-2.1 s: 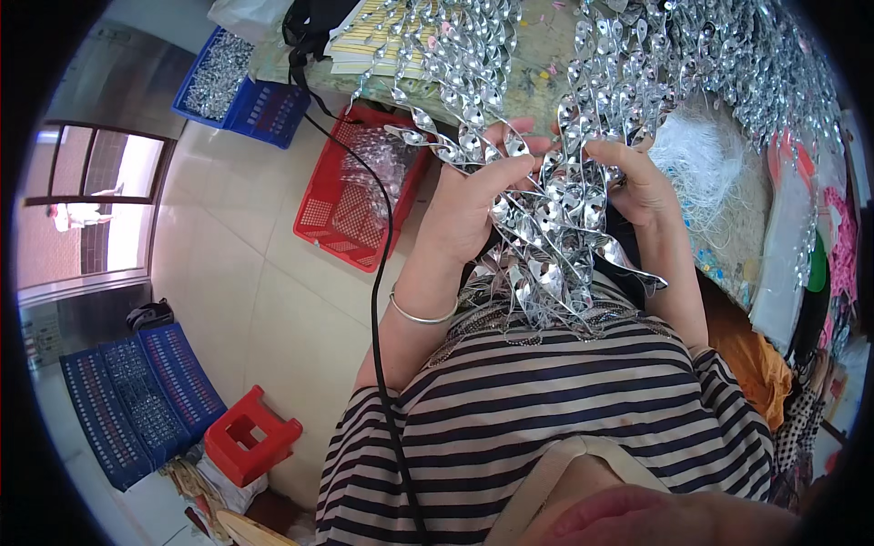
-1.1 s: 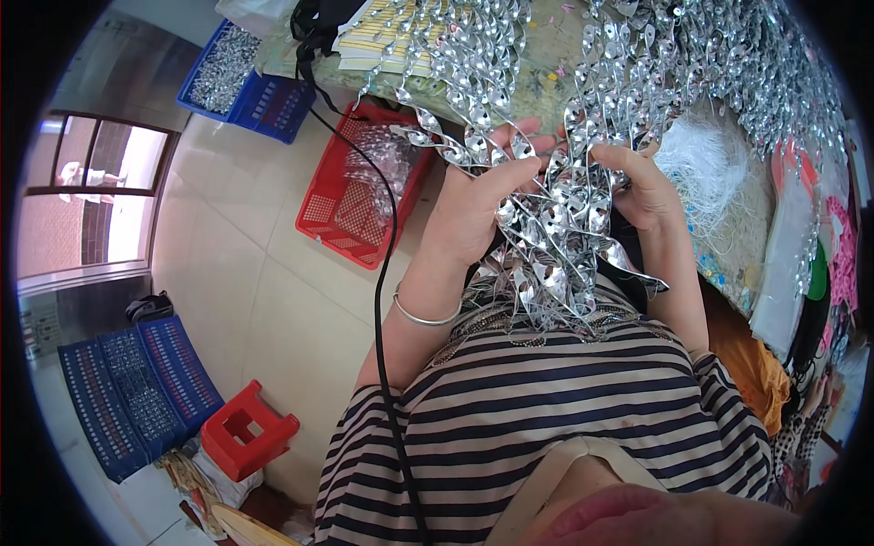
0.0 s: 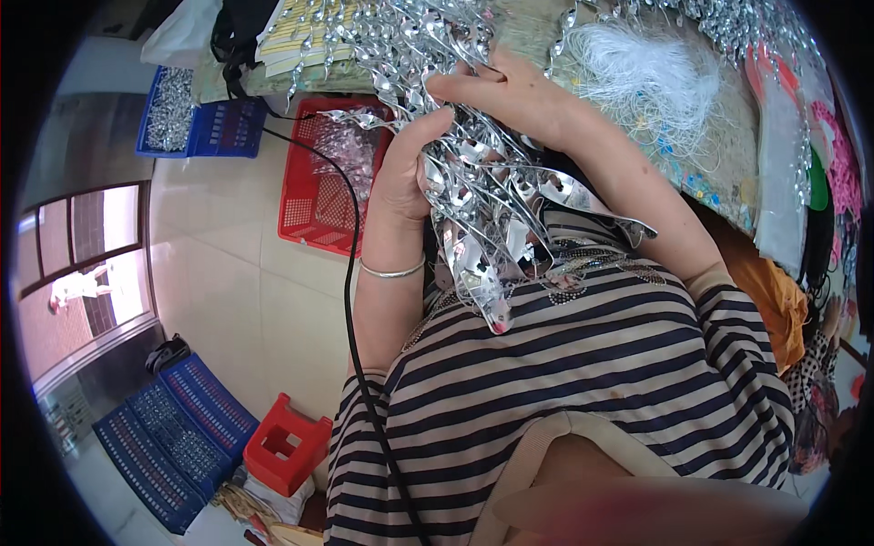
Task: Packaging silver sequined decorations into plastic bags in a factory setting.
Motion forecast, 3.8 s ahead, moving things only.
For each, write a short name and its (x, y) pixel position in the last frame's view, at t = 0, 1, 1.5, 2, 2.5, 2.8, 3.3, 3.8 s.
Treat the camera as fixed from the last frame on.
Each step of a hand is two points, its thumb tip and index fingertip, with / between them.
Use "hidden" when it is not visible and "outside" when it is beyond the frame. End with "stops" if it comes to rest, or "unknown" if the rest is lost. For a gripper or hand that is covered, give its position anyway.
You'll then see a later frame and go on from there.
bunch of twisted silver strips: (457, 130) (527, 107) (545, 111) (543, 106) (542, 102) (530, 117) (526, 105) (516, 107)
single twisted silver strip: (512, 175) (581, 166) (598, 184) (625, 116) outside outside hidden hidden
left hand: (438, 108)/(476, 96) (495, 88)/(542, 86) (526, 87)/(570, 96) (503, 81)/(565, 91) (536, 93)/(578, 106) (524, 95)/(559, 100) (509, 91)/(561, 97) (486, 104)/(527, 88)
right hand: (436, 93)/(454, 88) (528, 59)/(526, 57) (609, 208)/(611, 192) (632, 129)/(633, 151) outside outside (608, 52)/(603, 28) (542, 124)/(545, 73)

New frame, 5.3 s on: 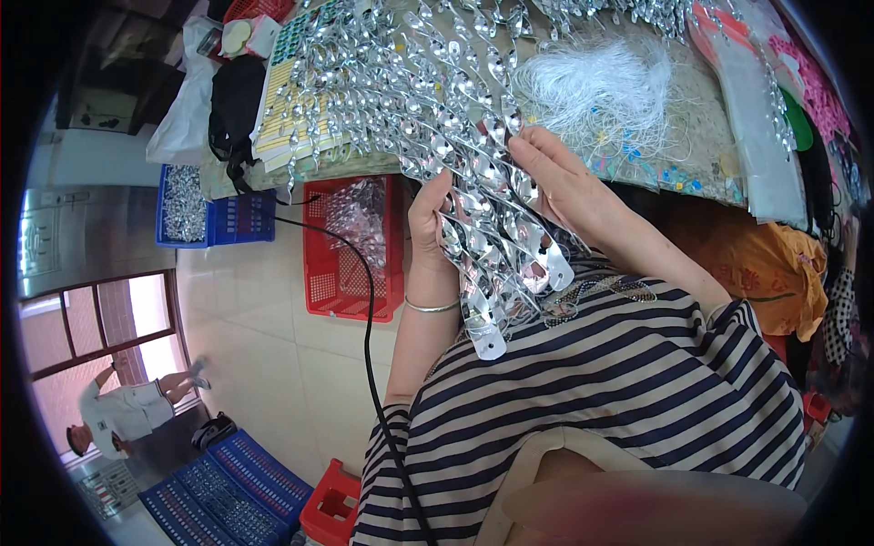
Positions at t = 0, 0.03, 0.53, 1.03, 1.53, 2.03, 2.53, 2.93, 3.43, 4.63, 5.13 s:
right hand: (516, 148)/(501, 155) (518, 146)/(502, 154) (509, 148)/(498, 147) (504, 154)/(492, 140) (499, 156)/(490, 143) (499, 165)/(494, 150) (509, 143)/(493, 133) (526, 127)/(501, 137) (517, 138)/(505, 141) (530, 136)/(518, 149) (505, 154)/(499, 140)

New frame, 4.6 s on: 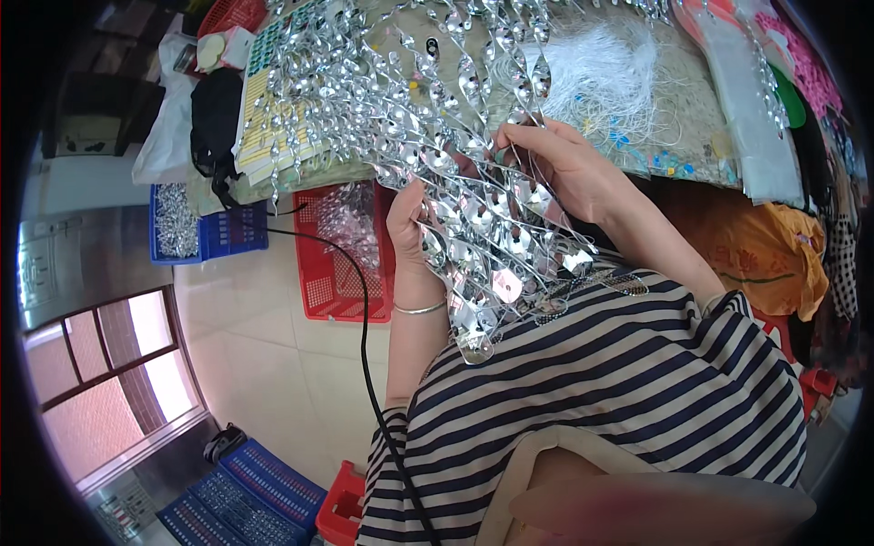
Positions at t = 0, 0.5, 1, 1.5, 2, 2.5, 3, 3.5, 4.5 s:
left hand: (389, 191)/(444, 151) (398, 184)/(449, 152) (398, 197)/(452, 152) (420, 181)/(460, 143) (401, 192)/(455, 158) (411, 183)/(449, 152) (422, 182)/(450, 163) (421, 182)/(450, 159) (411, 189)/(442, 158)
right hand: (510, 131)/(498, 145) (484, 153)/(478, 137) (481, 165)/(479, 145) (474, 162)/(467, 142) (487, 161)/(480, 146) (482, 168)/(476, 150) (475, 183)/(478, 158) (491, 186)/(485, 144) (511, 156)/(509, 144)

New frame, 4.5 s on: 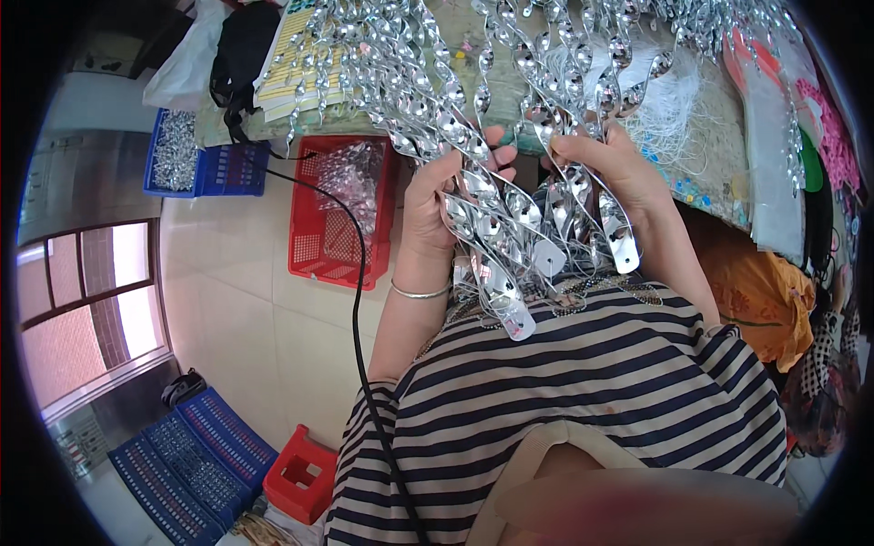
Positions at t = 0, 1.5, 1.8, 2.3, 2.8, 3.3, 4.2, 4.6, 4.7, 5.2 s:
bunch of twisted silver strips: (505, 167) (521, 150) stops
left hand: (446, 153)/(481, 130) (474, 136)/(504, 126) (485, 138)/(511, 125) (490, 142)/(514, 132) (485, 143)/(510, 133) (495, 151)/(512, 133) (512, 153)/(513, 136) (505, 147)/(505, 125) stops
right hand: (557, 143)/(551, 133) (544, 127)/(555, 143) (533, 124)/(536, 132) (534, 122)/(538, 123) (540, 125)/(540, 120) (540, 128)/(537, 121) (530, 137)/(523, 120) (546, 137)/(537, 124) (546, 138)/(537, 125) (540, 136)/(528, 122)

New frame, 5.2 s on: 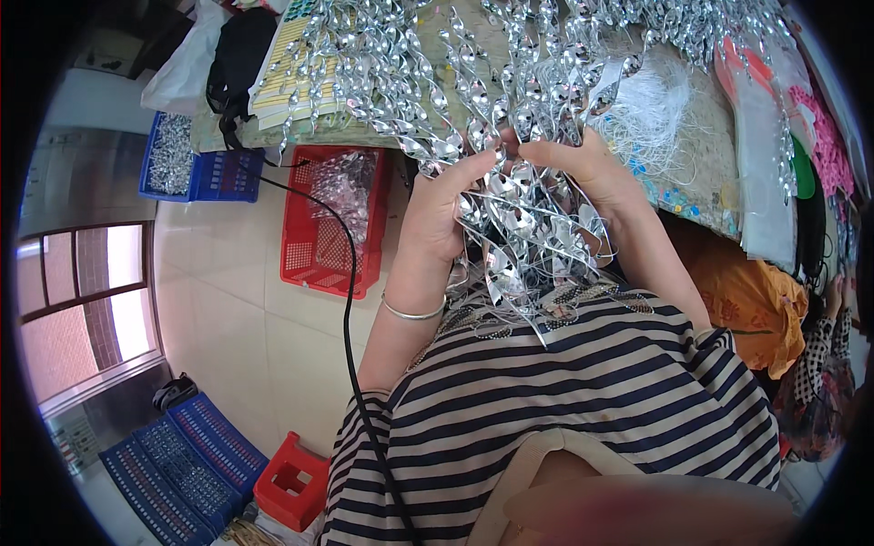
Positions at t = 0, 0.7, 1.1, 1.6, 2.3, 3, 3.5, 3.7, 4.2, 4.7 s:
bunch of twisted silver strips: (511, 161) (498, 157) (503, 154) (504, 155) (502, 156) (508, 157) (484, 124) (472, 117) (455, 125) (494, 123)
left hand: (488, 160)/(494, 141) (497, 164)/(497, 152) (512, 166)/(509, 149) (493, 149)/(485, 128) (482, 150)/(476, 120) (490, 146)/(496, 117) (470, 141)/(484, 154) (480, 169)/(486, 148) (461, 130)/(482, 107) (489, 130)/(507, 130)
right hand: (525, 149)/(515, 135) (494, 148)/(499, 134) (501, 137)/(504, 119) (512, 138)/(514, 125) (516, 143)/(519, 126) (520, 140)/(521, 120) (489, 151)/(498, 120) (468, 141)/(482, 96) (425, 97)/(454, 53) (485, 80)/(483, 59)

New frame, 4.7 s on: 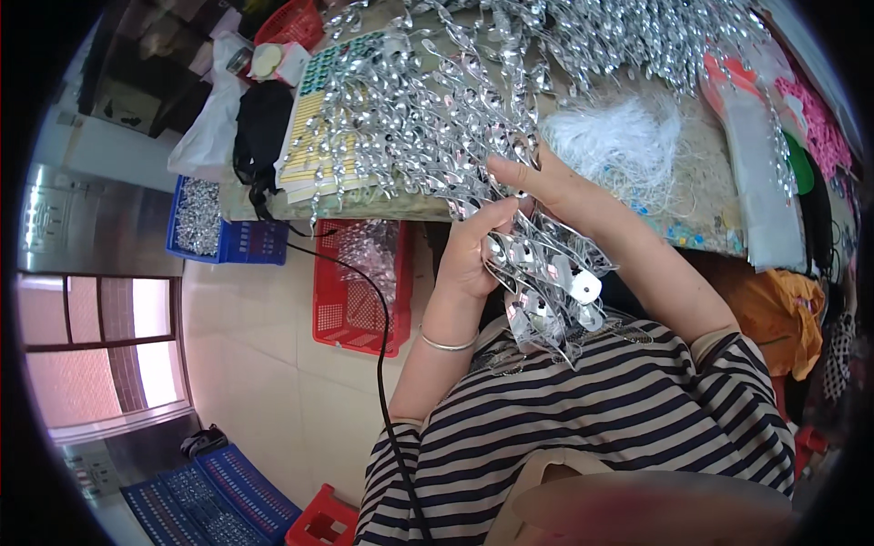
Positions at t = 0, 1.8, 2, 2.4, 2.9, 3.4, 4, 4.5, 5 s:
bunch of twisted silver strips: (503, 198) (498, 204) (486, 216) (493, 210) (477, 217) (483, 206) (470, 185) (492, 206) (491, 202)
left hand: (499, 204)/(515, 201) (499, 205)/(512, 192) (441, 201)/(513, 199) (457, 181)/(497, 186) (435, 201)/(492, 154) (458, 202)/(519, 172) (428, 146)/(445, 149) (460, 193)/(526, 160) (440, 187)/(505, 162)
right hand: (490, 165)/(487, 136) (479, 205)/(494, 163) (481, 237)/(486, 197) (480, 240)/(474, 198) (479, 245)/(465, 218) (499, 220)/(482, 223) (496, 157)/(475, 159) (520, 187)/(476, 218) (533, 196)/(484, 217)

